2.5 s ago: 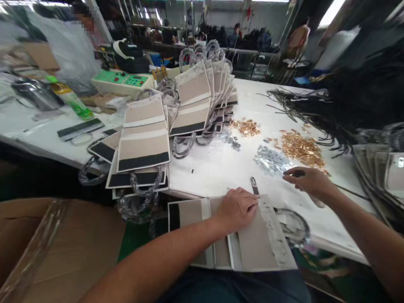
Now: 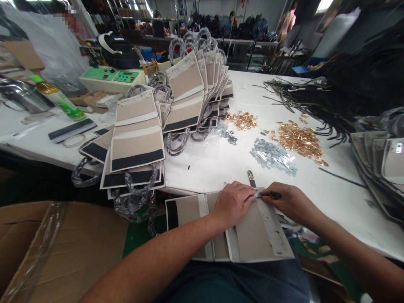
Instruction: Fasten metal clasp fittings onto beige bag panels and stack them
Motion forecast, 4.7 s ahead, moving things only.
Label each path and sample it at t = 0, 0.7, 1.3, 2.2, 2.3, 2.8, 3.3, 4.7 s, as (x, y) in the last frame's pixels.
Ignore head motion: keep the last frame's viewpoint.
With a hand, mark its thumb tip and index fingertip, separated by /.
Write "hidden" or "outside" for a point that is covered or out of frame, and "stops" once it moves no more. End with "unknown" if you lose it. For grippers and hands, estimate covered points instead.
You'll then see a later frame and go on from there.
dark metal hand tool: (275, 195) (273, 197) (274, 196) (284, 189) (285, 187) (287, 191) (275, 186) (277, 191)
right hand: (264, 197)/(260, 197) (263, 197)/(258, 197) (264, 197)/(259, 197) (296, 166)/(296, 181) (286, 166)/(288, 182) (288, 166)/(293, 187) (274, 169)/(283, 188) (278, 173)/(288, 190)

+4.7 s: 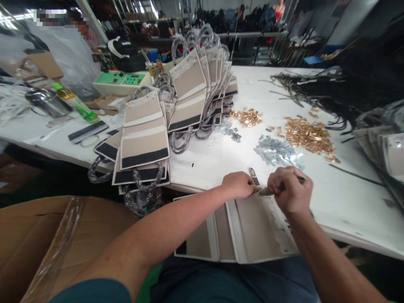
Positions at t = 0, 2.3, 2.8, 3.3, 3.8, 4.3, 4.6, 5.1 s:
beige bag panel with handles: (225, 227) hidden (217, 208) stops
dark metal hand tool: (279, 187) (244, 130) (291, 191) (281, 204) (275, 203) (276, 201) (278, 203) (283, 207)
square silver lock washer: hidden hidden (273, 193) (267, 212) (265, 208) (266, 209) stops
right hand: (281, 168)/(291, 185) (239, 133)/(238, 135) (270, 188)/(274, 195) (270, 211)/(266, 212) (271, 208)/(264, 209) (270, 208)/(266, 209) (268, 208)/(269, 209) (273, 211)/(270, 211)

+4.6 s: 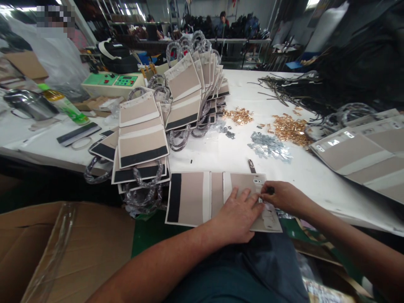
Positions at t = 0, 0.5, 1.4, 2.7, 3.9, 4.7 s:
beige bag panel with handles: (217, 199) (218, 199) (218, 198) (218, 201) (226, 202) (215, 239)
dark metal hand tool: (271, 190) (275, 193) (286, 189) (270, 186) hidden hidden
small silver backing plate: (258, 181) (258, 181) (258, 181) (258, 181) (259, 162) hidden
square silver lock washer: (261, 199) (261, 199) (262, 201) (262, 201) (265, 184) hidden
left hand: (255, 232)/(265, 205) (255, 231)/(266, 203) (255, 231)/(266, 204) (254, 232)/(263, 206) (263, 226)/(276, 212) (221, 167)/(232, 168)
right hand: (262, 196)/(263, 197) (267, 197)/(264, 198) (308, 170)/(306, 181) (265, 172)/(271, 190) unknown

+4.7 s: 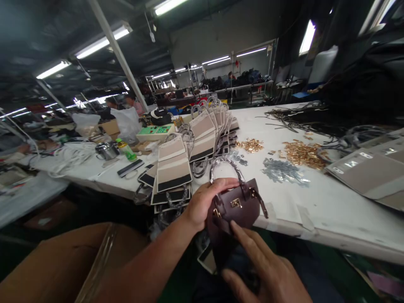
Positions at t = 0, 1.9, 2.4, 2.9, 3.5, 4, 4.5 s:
beige bag panel with handles: (227, 231) (242, 222) (260, 239) (354, 238) (308, 251) (308, 241) (307, 237)
dark metal hand tool: hidden (272, 248) (319, 241) (402, 174) (282, 198) (299, 187) (279, 208)
small silver backing plate: hidden hidden hidden (258, 205) (260, 253) (261, 237) (261, 237)
square silver lock washer: hidden hidden hidden (287, 200) (271, 239) (269, 223) (269, 223)
left hand: (226, 180)/(237, 184) (240, 165)/(253, 167) (225, 170)/(235, 151) (247, 189)/(250, 160) (266, 240)/(266, 242) (265, 218)/(270, 223) (265, 216)/(269, 220)
right hand: (237, 264)/(233, 223) (230, 237)/(234, 205) (285, 226)/(297, 190) (357, 164)/(338, 167) (277, 208)/(275, 210) (277, 180)/(283, 187) (294, 192)/(298, 205)

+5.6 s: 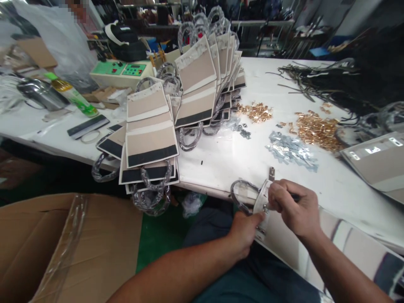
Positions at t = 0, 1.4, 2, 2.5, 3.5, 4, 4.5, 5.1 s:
beige bag panel with handles: (328, 251) (319, 247) (311, 232) (313, 235) (321, 235) (319, 240) (318, 244) (314, 251)
dark metal hand tool: (285, 200) (279, 196) hidden hidden (323, 160) (309, 180) (288, 186) (288, 192)
small silver backing plate: hidden hidden hidden hidden (305, 161) (285, 181) (272, 188) (271, 189)
left hand: (268, 213)/(268, 209) (267, 205)/(271, 184) (266, 203)/(271, 186) (267, 205)/(272, 186) (268, 207)/(272, 186) (267, 207)/(272, 186) (267, 207)/(271, 186) (267, 192)/(268, 186)
right hand: (273, 184)/(282, 208) (280, 193)/(275, 193) (276, 200)/(270, 194) (275, 194)/(270, 196) (311, 159)/(307, 162) (289, 183)/(293, 191) (274, 193)/(280, 196) (277, 193)/(276, 195)

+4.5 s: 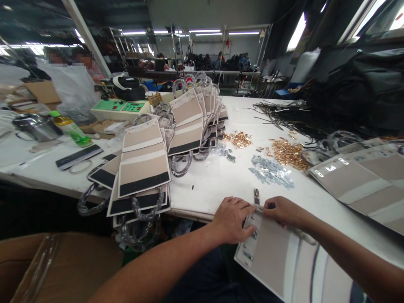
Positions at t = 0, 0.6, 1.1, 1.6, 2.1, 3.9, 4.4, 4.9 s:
beige bag panel with handles: (304, 263) (303, 272) (305, 272) (308, 272) (303, 262) hidden (306, 265) (308, 267)
dark metal hand tool: (272, 206) (273, 212) (271, 216) (284, 204) (287, 204) (267, 188) (283, 199) (288, 195)
left hand: (257, 229)/(258, 207) (255, 213)/(255, 207) (258, 213)/(253, 212) (260, 209)/(254, 209) (261, 208)/(254, 208) unknown
right hand: (261, 214)/(267, 217) (264, 213)/(264, 216) (265, 218)/(263, 219) (272, 202)/(271, 205) (307, 186)/(305, 199) (252, 180)/(260, 196) (276, 182)/(287, 200) (278, 183)/(287, 200)

